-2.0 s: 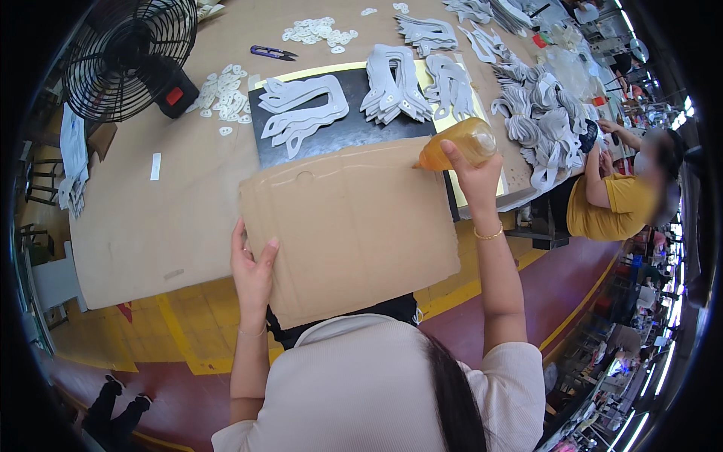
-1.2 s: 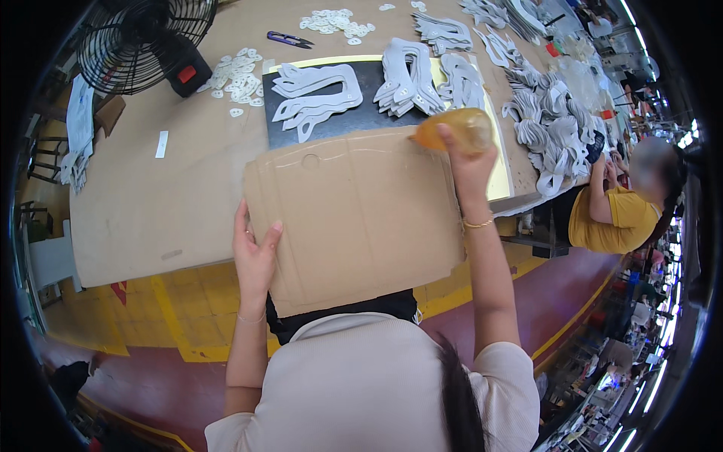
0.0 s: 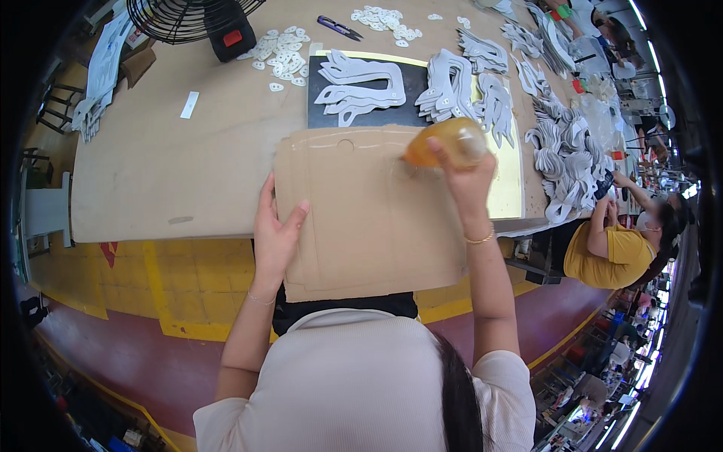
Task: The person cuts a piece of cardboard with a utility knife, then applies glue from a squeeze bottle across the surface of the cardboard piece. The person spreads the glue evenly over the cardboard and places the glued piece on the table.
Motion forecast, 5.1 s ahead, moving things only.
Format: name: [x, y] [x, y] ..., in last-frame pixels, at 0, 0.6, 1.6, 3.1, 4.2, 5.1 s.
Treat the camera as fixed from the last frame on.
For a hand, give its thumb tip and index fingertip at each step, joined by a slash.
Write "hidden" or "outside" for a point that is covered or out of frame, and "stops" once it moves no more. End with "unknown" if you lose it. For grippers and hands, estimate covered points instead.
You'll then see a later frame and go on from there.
squeeze bottle of amber glue: [446, 145] [428, 139] [347, 162] [335, 173] [383, 278] [407, 185]
left hand: [307, 203]/[280, 172] [304, 203]/[281, 173] [307, 202]/[282, 171] [288, 191]/[290, 189] stops
right hand: [424, 147]/[443, 135] [407, 139]/[426, 127] [321, 180]/[335, 153] [314, 187]/[327, 166] [369, 274]/[355, 248] [383, 196]/[391, 170]

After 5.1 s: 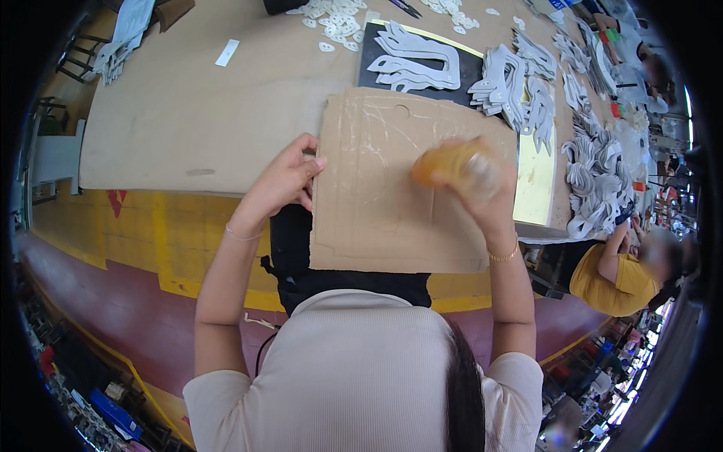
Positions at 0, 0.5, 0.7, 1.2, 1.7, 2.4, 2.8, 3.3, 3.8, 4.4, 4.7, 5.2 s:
squeeze bottle of amber glue: [456, 169] [453, 186] [465, 147] [488, 128] [498, 171] [527, 189] [526, 219] [543, 193] [547, 162] [528, 134] [489, 100] [414, 128]
right hand: [429, 176]/[442, 151] [430, 187]/[448, 155] [444, 150]/[459, 133] [465, 125]/[479, 115] [472, 173]/[487, 155] [502, 192]/[516, 180] [512, 207]/[529, 197] [533, 181]/[546, 178] [534, 153]/[544, 153] [515, 125]/[527, 122] [467, 99]/[483, 87] [384, 141]/[403, 114]

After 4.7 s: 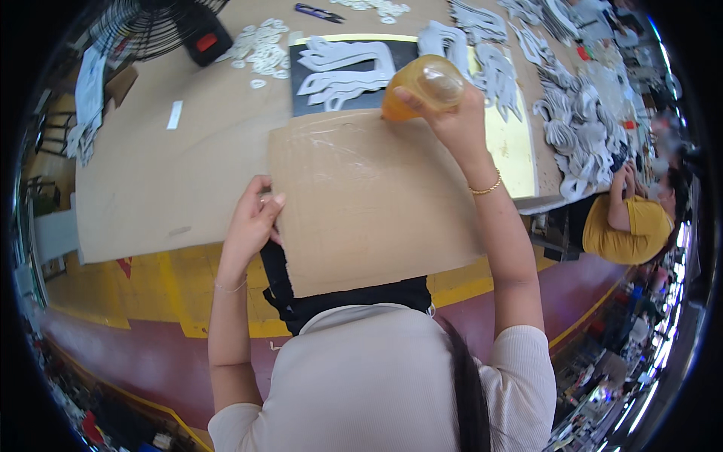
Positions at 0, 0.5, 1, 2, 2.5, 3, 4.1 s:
squeeze bottle of amber glue: [423, 88] [346, 144] [308, 232] [428, 263] [489, 228] [535, 216] [517, 208]
left hand: [282, 193]/[280, 185] [288, 192]/[286, 185] [287, 187]/[285, 184] [283, 186]/[280, 184] [279, 188]/[276, 182] [273, 188]/[276, 186] [288, 243]/[291, 238]
right hand: [396, 96]/[415, 76] [320, 167]/[334, 134] [298, 244]/[287, 217] [411, 257]/[417, 227] [465, 227]/[486, 200] [560, 224]/[541, 196] [502, 198]/[521, 193]

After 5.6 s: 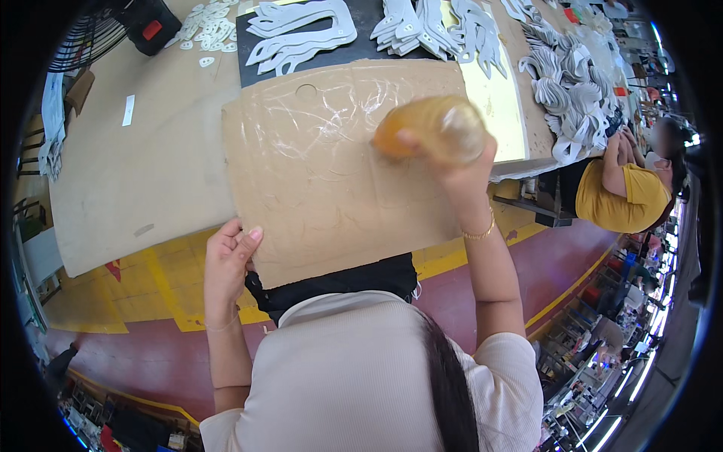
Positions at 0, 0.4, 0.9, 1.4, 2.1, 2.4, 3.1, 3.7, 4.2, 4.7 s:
squeeze bottle of amber glue: [430, 129] [445, 168] [445, 189] [423, 256] [375, 279] [412, 266] [512, 219] [507, 207] [513, 128] [510, 132]
right hand: [400, 140]/[426, 109] [397, 185]/[419, 155] [407, 193]/[425, 161] [417, 232]/[425, 204] [366, 273]/[371, 236] [386, 269]/[399, 232] [491, 209]/[515, 200] [493, 191]/[519, 180] [493, 129]/[516, 126] [489, 121]/[511, 114]

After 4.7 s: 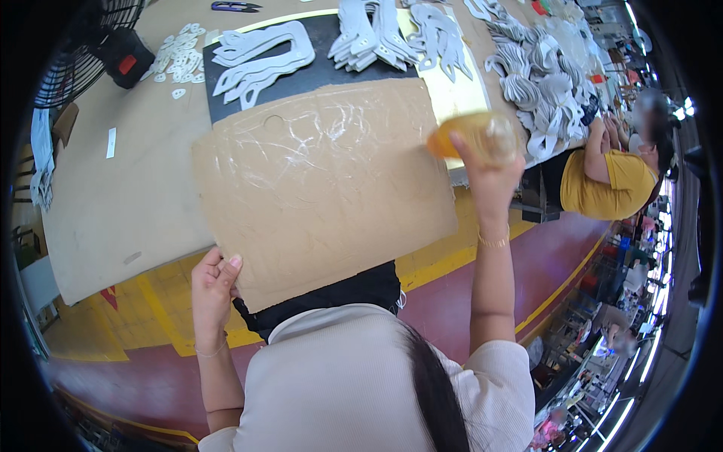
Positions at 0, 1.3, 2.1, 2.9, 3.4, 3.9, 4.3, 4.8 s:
squeeze bottle of amber glue: [473, 138] [225, 100] [202, 173] [199, 180] [249, 133] [252, 88] [249, 146] [237, 235]
brown cardboard sheet: [327, 190] [311, 188] [309, 188] [307, 191] [309, 184] [310, 187] [306, 187] [298, 188]
left hand: [237, 254]/[241, 249] [249, 251]/[257, 245] [250, 249]/[259, 244] [249, 247]/[258, 245] [246, 246]/[255, 239] [244, 248]/[254, 241] [242, 246]/[256, 239] [227, 236]/[252, 235]
right hand: [451, 130]/[474, 119] [203, 117]/[217, 78] [194, 177]/[185, 150] [193, 189]/[184, 154] [235, 152]/[230, 114] [235, 135]/[244, 93] [233, 167]/[230, 127] [234, 250]/[213, 220]

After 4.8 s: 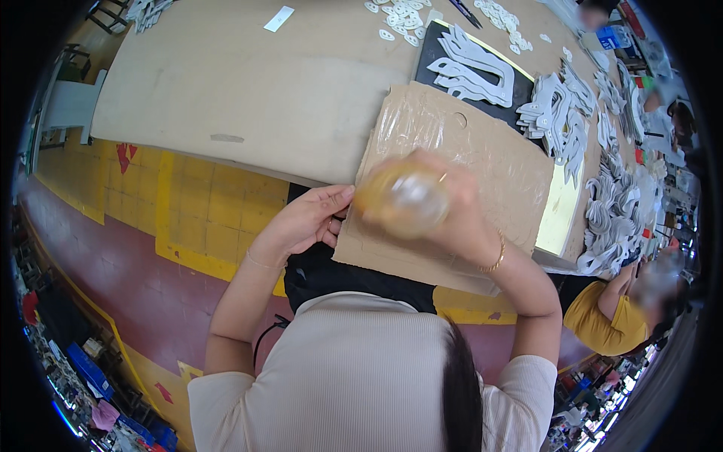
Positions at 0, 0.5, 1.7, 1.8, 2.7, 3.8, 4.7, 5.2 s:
squeeze bottle of amber glue: [401, 198] [449, 200] [477, 177] [465, 192] [461, 208] [408, 300] [560, 223] [561, 197]
brown cardboard sheet: [443, 190] [446, 191] [450, 193] [450, 192] [454, 193] [455, 199] [447, 201] [446, 199]
left hand: [351, 186]/[368, 199] [359, 194]/[364, 207] [353, 199]/[362, 199] [353, 198]/[363, 199] [358, 201]/[366, 204] [347, 201]/[353, 202] [337, 202]/[341, 201] [338, 205]/[342, 202]
right hand: [383, 207]/[389, 169] [410, 227]/[411, 199] [440, 194]/[456, 174] [444, 199]/[460, 175] [420, 225]/[444, 192] [403, 294]/[416, 265] [547, 213]/[564, 212] [550, 187]/[566, 182]

